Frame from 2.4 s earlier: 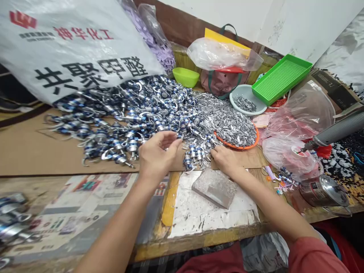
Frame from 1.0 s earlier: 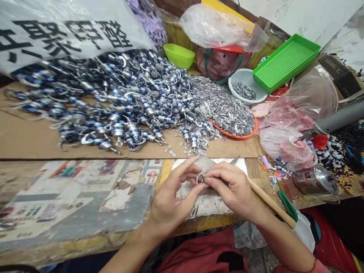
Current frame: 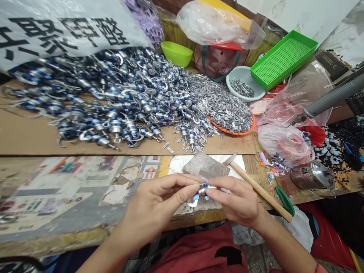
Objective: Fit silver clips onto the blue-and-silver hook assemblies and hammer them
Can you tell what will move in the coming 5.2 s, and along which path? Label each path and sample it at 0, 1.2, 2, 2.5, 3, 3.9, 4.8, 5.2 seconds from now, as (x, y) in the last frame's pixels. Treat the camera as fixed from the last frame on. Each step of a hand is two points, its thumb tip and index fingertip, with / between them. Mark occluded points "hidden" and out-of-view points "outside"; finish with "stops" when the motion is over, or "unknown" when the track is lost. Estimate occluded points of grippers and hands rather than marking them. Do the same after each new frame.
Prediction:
wooden-handled hammer: (257, 187) (257, 187) (257, 187) (257, 187) (257, 187) (249, 181) (256, 181) (256, 182)
blue-and-silver hook assembly: (202, 191) (206, 189) (201, 189) (207, 189) (206, 188) (207, 189) (210, 188) (207, 186)
left hand: (197, 189)/(202, 192) (205, 192)/(194, 169) (204, 191)/(193, 168) (204, 191)/(196, 183) (205, 192)/(195, 181) (206, 191)/(194, 179) (205, 190)/(203, 184) (199, 186)/(204, 184)
right hand: (218, 196)/(205, 196) (217, 176)/(212, 178) (204, 187)/(192, 184) (210, 180)/(205, 184) (212, 181)/(204, 185) (245, 180)/(245, 170) (255, 190)/(251, 172) (220, 147)/(211, 144)

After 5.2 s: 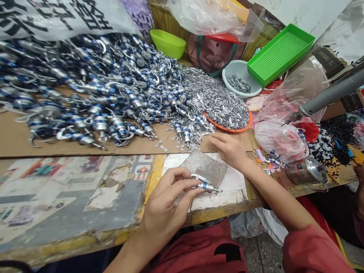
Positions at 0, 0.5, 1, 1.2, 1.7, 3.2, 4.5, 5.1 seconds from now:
wooden-handled hammer: (255, 179) (255, 181) (256, 183) (256, 183) (256, 183) (256, 183) (239, 192) (251, 172)
left hand: (196, 186)/(201, 183) (199, 187)/(204, 183) (204, 190)/(208, 177) (204, 190)/(212, 185) (202, 195)/(206, 196) (205, 190)/(194, 163) (207, 190)/(194, 161) (201, 190)/(201, 187)
right hand: (217, 145)/(208, 142) (217, 137)/(211, 139) (214, 185)/(207, 191) (213, 189)/(210, 191) (220, 207)/(208, 209) (210, 181)/(206, 185) (249, 197)/(232, 181) (246, 166)/(243, 160)

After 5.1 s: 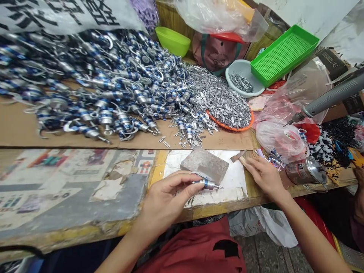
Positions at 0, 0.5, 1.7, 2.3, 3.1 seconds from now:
wooden-handled hammer: (251, 170) hidden (241, 155) stops
left hand: (202, 185)/(202, 183) (198, 181)/(203, 179) (207, 189)/(212, 192) (208, 192)/(200, 169) (207, 187)/(190, 174)
right hand: (247, 164)/(243, 158) (209, 136)/(201, 135) (222, 204)/(211, 203) (212, 177)/(208, 176) (217, 173)/(211, 176)

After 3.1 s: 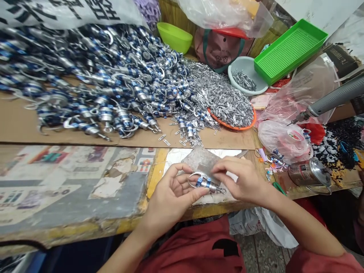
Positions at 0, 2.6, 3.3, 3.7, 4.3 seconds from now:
blue-and-silver hook assembly: (206, 183) (20, 172) stops
blue-and-silver hook assembly: hidden (103, 132) (198, 173) (201, 177) (204, 186)
left hand: (207, 187)/(190, 173) (127, 130)/(109, 135) (201, 177)/(202, 166) (199, 180)/(205, 177) (194, 191)/(204, 192)
right hand: (217, 173)/(211, 176) (203, 132)/(200, 132) (212, 164)/(206, 169) (210, 180)/(206, 182) (214, 195)/(203, 198)

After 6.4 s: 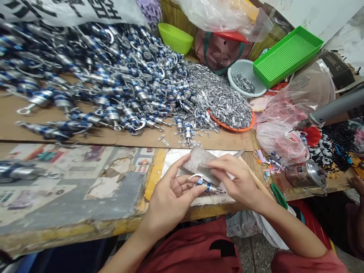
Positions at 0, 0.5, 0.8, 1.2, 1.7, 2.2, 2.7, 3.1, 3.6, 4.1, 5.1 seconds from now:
wooden-handled hammer: (257, 181) (250, 183) (247, 192) (253, 171) (255, 175) (258, 182) stops
blue-and-silver hook assembly: (207, 185) (208, 186) (208, 186) (209, 184) (210, 183) (202, 178) (209, 186) (205, 188) (207, 186) (207, 184) (209, 185)
left hand: (207, 184)/(188, 156) (207, 184)/(189, 156) (207, 185)/(188, 155) (205, 185)/(198, 172) (202, 185)/(205, 186) (203, 185)/(203, 167) (202, 186)/(208, 185) (206, 191)/(204, 179) (207, 184)/(193, 159) (208, 183)/(192, 157) (204, 186)/(210, 180)
right hand: (221, 169)/(211, 165) (246, 184)/(241, 169) (248, 195)/(231, 179) (250, 175)/(248, 161) (213, 136)/(207, 135) (206, 185)/(203, 188) (219, 200)/(209, 199) (215, 198)/(208, 196) (203, 131)/(199, 133) (219, 164)/(210, 168) (232, 192)/(222, 196)

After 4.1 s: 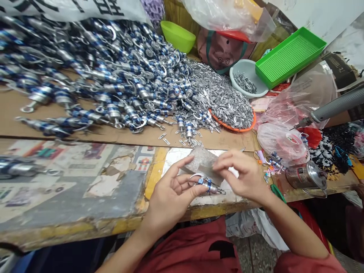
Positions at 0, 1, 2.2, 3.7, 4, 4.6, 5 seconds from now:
wooden-handled hammer: (245, 152) (245, 152) (255, 180) (264, 183) stops
left hand: (208, 183)/(192, 157) (205, 185)/(210, 180) (205, 181)/(188, 151) (204, 181)/(208, 173) (202, 181)/(208, 184) (208, 195)/(201, 172) (207, 184)/(193, 174)
right hand: (219, 164)/(211, 168) (233, 192)/(223, 196) (248, 183)/(246, 164) (205, 178)/(201, 182) (219, 197)/(210, 193) (215, 191)/(212, 191) (189, 146)/(194, 138)

